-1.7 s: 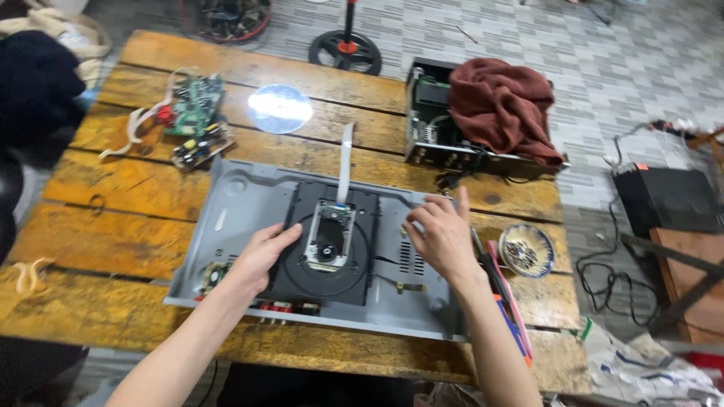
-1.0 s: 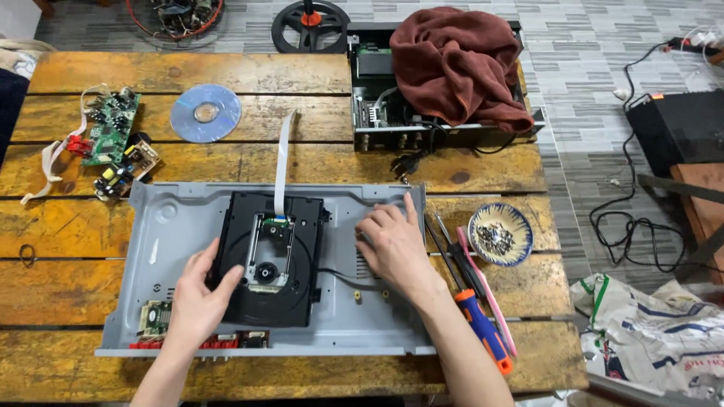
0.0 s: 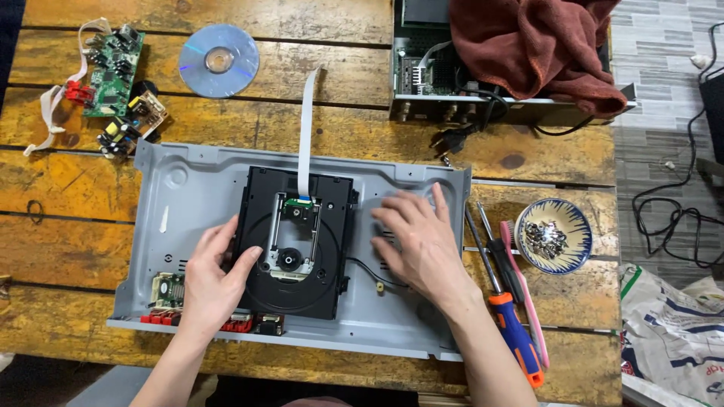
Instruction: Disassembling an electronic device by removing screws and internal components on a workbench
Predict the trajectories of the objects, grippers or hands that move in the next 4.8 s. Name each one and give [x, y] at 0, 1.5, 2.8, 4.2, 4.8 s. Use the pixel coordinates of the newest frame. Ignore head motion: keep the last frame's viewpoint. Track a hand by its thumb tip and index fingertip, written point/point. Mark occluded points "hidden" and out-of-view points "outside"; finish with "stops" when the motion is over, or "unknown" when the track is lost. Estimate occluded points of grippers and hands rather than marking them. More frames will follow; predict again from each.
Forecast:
black optical disc drive mechanism with ribbon cable: [294, 243] [300, 236] [256, 245] [220, 225] [285, 243]
left hand: [254, 249]/[234, 219] [315, 329]/[310, 253] [127, 228]/[211, 215] [234, 324]/[206, 241] [302, 311]/[309, 269]
right hand: [372, 240]/[370, 215] [359, 260]/[352, 223] [371, 273]/[359, 224] [367, 262]/[351, 233] [386, 252]/[370, 236]

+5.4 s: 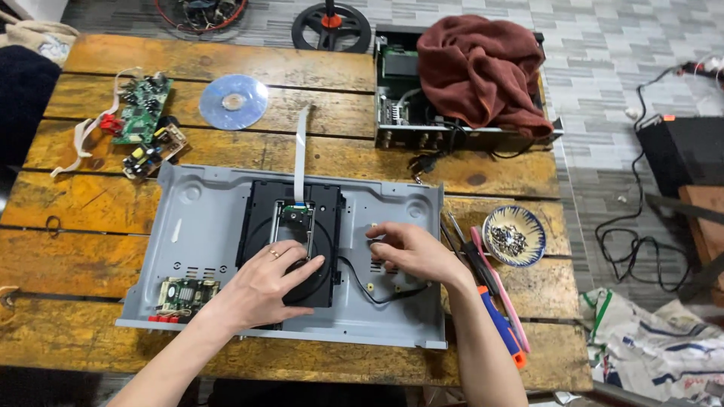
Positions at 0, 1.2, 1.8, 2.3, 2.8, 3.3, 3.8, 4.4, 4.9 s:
black optical disc drive mechanism with ribbon cable: [291, 243] [298, 254] stops
left hand: [314, 307]/[323, 259] [324, 334]/[328, 268] [323, 319]/[324, 267] [280, 197]/[314, 186] [291, 192]/[269, 199] [281, 258]/[269, 259] [287, 275]/[285, 270] [243, 245]/[238, 222] [276, 251]/[248, 222]
right hand: [375, 251]/[365, 240] [374, 247]/[369, 242] [371, 243]/[364, 239] [368, 245]/[362, 239] [371, 241]/[364, 236] [368, 244]/[362, 243] [312, 248]/[286, 219] [299, 223]/[290, 189] [284, 254]/[280, 264]

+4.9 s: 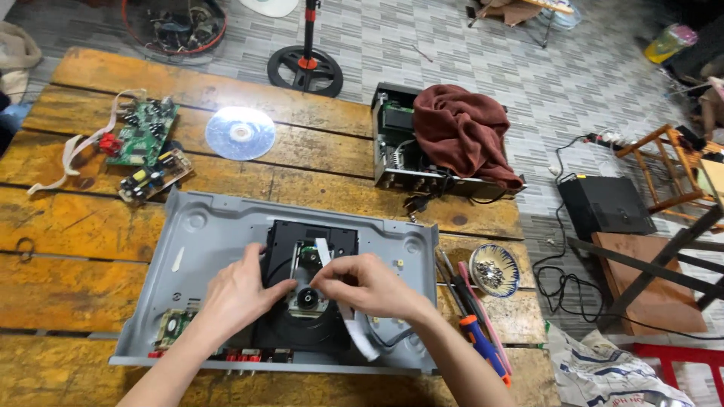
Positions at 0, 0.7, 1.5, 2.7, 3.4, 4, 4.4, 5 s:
left hand: [293, 282]/[262, 252] [293, 278]/[260, 277] [293, 265]/[286, 274] [277, 282]/[271, 253] [284, 272]/[275, 254] [274, 269]/[264, 236] stops
right hand: [320, 284]/[313, 293] [326, 264]/[316, 262] [305, 284]/[306, 271] [376, 303]/[399, 251] [363, 313]/[363, 258] [369, 316]/[356, 274] [366, 314]/[356, 268] [367, 313]/[358, 265]

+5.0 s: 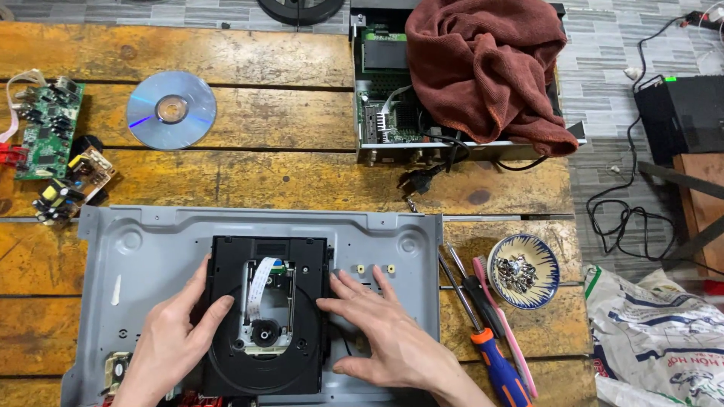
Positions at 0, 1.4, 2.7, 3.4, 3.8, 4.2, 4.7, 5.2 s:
small metal screw: hidden hidden hidden hidden hidden outside [360, 373] [348, 354]
left hand: [225, 302]/[214, 253] [226, 301]/[207, 255] [278, 358]/[259, 325] [297, 386]/[284, 352] [305, 404]/[294, 365] [365, 406]/[376, 400] [352, 372]/[355, 371] [343, 357]/[352, 353]
right hand: [331, 369]/[320, 302] [333, 371]/[318, 300] [523, 284]/[514, 277] [534, 275]/[530, 268] [521, 271]/[517, 266] outside outside/[455, 403] [491, 398]/[525, 369]

